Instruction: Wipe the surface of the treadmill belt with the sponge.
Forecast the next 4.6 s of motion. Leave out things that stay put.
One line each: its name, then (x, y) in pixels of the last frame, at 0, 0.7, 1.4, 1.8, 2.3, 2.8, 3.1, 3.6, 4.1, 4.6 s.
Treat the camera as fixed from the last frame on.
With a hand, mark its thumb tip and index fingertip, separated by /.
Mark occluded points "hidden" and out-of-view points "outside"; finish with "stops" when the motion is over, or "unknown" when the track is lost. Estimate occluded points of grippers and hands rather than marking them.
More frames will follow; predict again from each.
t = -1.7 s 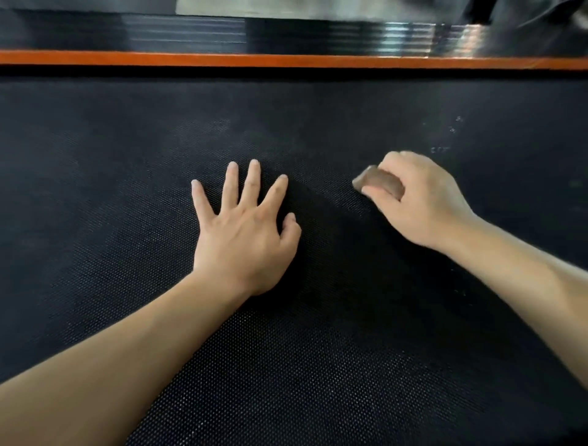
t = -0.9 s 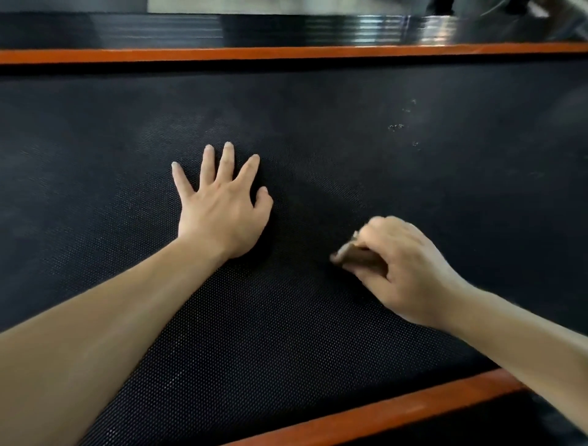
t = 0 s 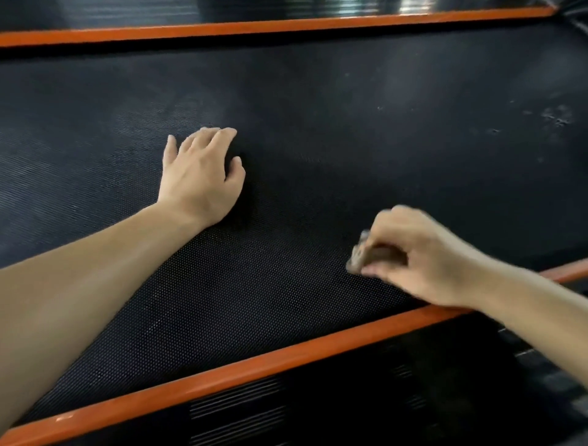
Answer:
gray-brown sponge: (373, 255) (400, 239) (387, 110) (366, 94) (354, 90) (326, 104) (349, 75) (341, 79) (335, 35) (369, 26)
left hand: (236, 157)/(231, 133) (318, 184)/(304, 152) (319, 184)/(306, 150) (322, 184)/(309, 149) (321, 184)/(308, 150) (322, 179)/(309, 146) (329, 154)/(311, 123) (342, 139)/(320, 108) stops
right hand: (362, 269)/(364, 259) (389, 250)/(394, 246) (380, 114)/(394, 113) (361, 101)/(374, 98) (347, 100)/(358, 96) (318, 113)/(333, 110) (342, 82)/(355, 79) (334, 90)/(348, 86) (328, 41)/(337, 37) (363, 31)/(372, 27)

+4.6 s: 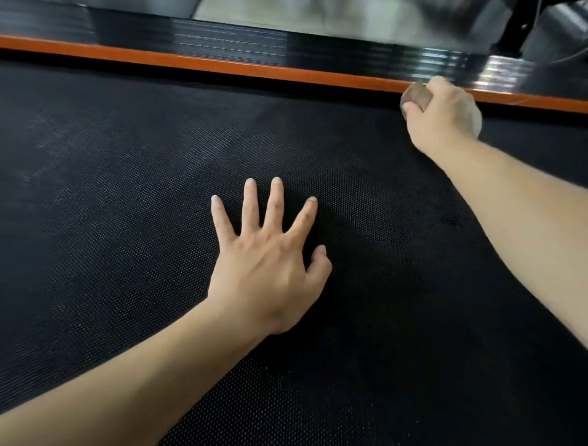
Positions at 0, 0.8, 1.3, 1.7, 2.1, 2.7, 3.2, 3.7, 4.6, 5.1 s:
gray-brown sponge: (416, 96) (444, 123) (422, 190) (429, 239) (457, 322) outside outside (515, 239) (477, 244) (470, 171)
left hand: (324, 244)/(312, 190) (324, 245)/(312, 192) (324, 247)/(311, 194) (320, 245)/(309, 196) (321, 246)/(308, 201) (363, 327)/(345, 261) (414, 290)/(400, 237) (421, 284)/(401, 231) (423, 283)/(401, 232) (423, 250)/(395, 199)
right hand: (406, 100)/(422, 97) (427, 128)/(443, 133) (414, 186)/(438, 205) (421, 233)/(449, 255) (446, 313)/(486, 343) outside (566, 427)/(556, 404) (505, 241)/(521, 251) (463, 252)/(493, 259) (456, 180)/(476, 181)

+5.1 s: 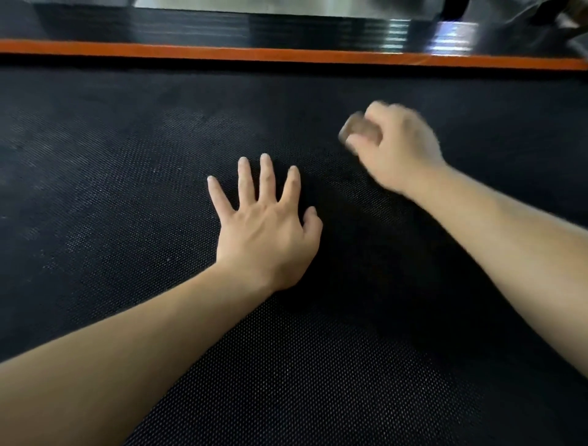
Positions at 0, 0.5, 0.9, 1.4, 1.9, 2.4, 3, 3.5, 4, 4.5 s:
gray-brown sponge: (360, 128) (365, 81) (357, 71) (395, 132) (479, 166) (429, 249) (500, 406) (543, 298) (466, 212) (422, 206)
left hand: (311, 205)/(290, 161) (312, 206)/(291, 163) (312, 206)/(291, 163) (312, 205)/(290, 163) (312, 205)/(289, 164) (337, 260)/(328, 211) (341, 268)/(328, 215) (369, 246)/(350, 201) (372, 246)/(349, 202) (374, 248)/(353, 201)
right hand: (349, 138)/(368, 137) (358, 86)/(372, 84) (350, 78)/(363, 74) (384, 143)/(405, 145) (462, 170)/(478, 174) (427, 241)/(448, 264) (503, 430)/(473, 392) (527, 306)/(521, 292) (469, 211)/(473, 214) (414, 213)/(438, 217)

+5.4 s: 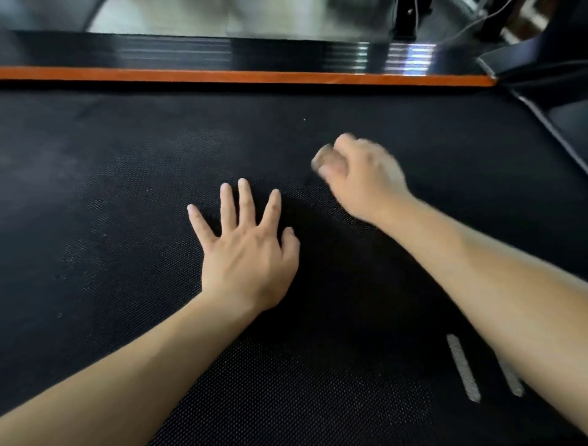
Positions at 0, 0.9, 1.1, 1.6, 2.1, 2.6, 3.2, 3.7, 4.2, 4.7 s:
gray-brown sponge: (328, 160) (298, 100) (285, 106) (371, 88) (385, 101) (379, 186) (457, 183) (448, 223) (473, 364) (546, 416)
left hand: (287, 225)/(271, 184) (294, 226)/(274, 183) (294, 226)/(274, 183) (296, 225)/(275, 182) (296, 227)/(274, 184) (295, 227)/(274, 185) (292, 227)/(272, 187) (293, 230)/(275, 191) (298, 231)/(285, 201) (403, 276)/(386, 228)
right hand: (325, 163)/(341, 163) (292, 105)/(304, 99) (281, 114)/(294, 107) (363, 95)/(376, 89) (378, 108)/(392, 105) (372, 191)/(392, 200) (448, 184)/(464, 190) (445, 219)/(459, 232) (468, 378)/(468, 363) outside/(533, 429)

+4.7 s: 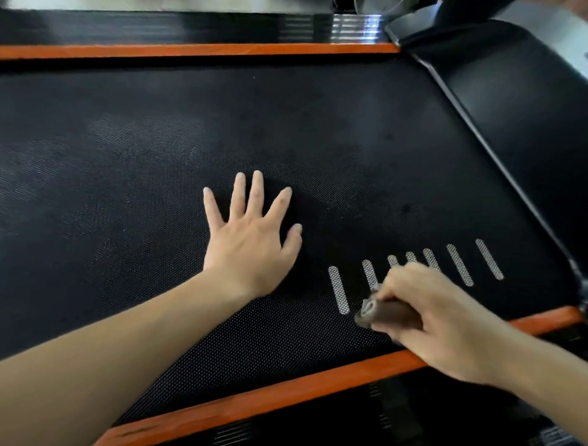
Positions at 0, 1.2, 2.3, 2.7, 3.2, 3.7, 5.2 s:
gray-brown sponge: (386, 313) (369, 186) (324, 133) (316, 110) (313, 79) (376, 58) (393, 150)
left hand: (296, 223)/(285, 183) (312, 192)/(296, 154) stops
right hand: (372, 335)/(379, 325) (360, 194)/(375, 193) (315, 140)/(331, 138) (308, 116)/(319, 116) (305, 88)/(316, 85) (366, 63)/(379, 58) (389, 157)/(407, 159)

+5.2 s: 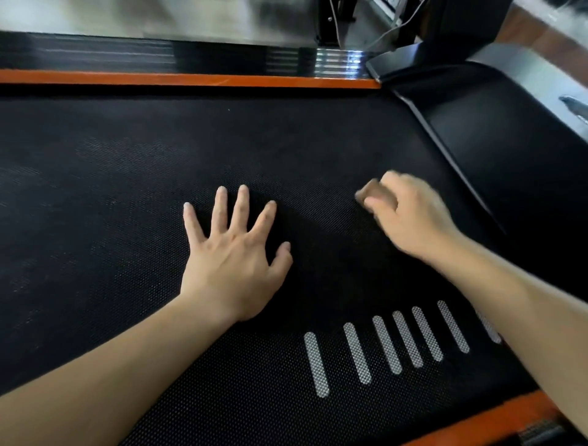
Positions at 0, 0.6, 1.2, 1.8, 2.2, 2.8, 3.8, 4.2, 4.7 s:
gray-brown sponge: (375, 192) (389, 228) (444, 319) (495, 276) (449, 204) (414, 183) (370, 97) (390, 99) (462, 199)
left hand: (288, 240)/(270, 196) (285, 242)/(270, 198) (285, 241)/(268, 198) (309, 234)/(293, 200) (311, 234)/(295, 200) (319, 234)/(305, 191) (321, 233)/(308, 189) (320, 233)/(306, 189) (314, 232)/(301, 193)
right hand: (371, 200)/(390, 203) (384, 230)/(396, 238) (436, 326)/(441, 314) (491, 282)/(512, 278) (447, 208)/(461, 207) (413, 184)/(425, 182) (367, 99)/(377, 95) (391, 100)/(401, 98) (465, 203)/(476, 200)

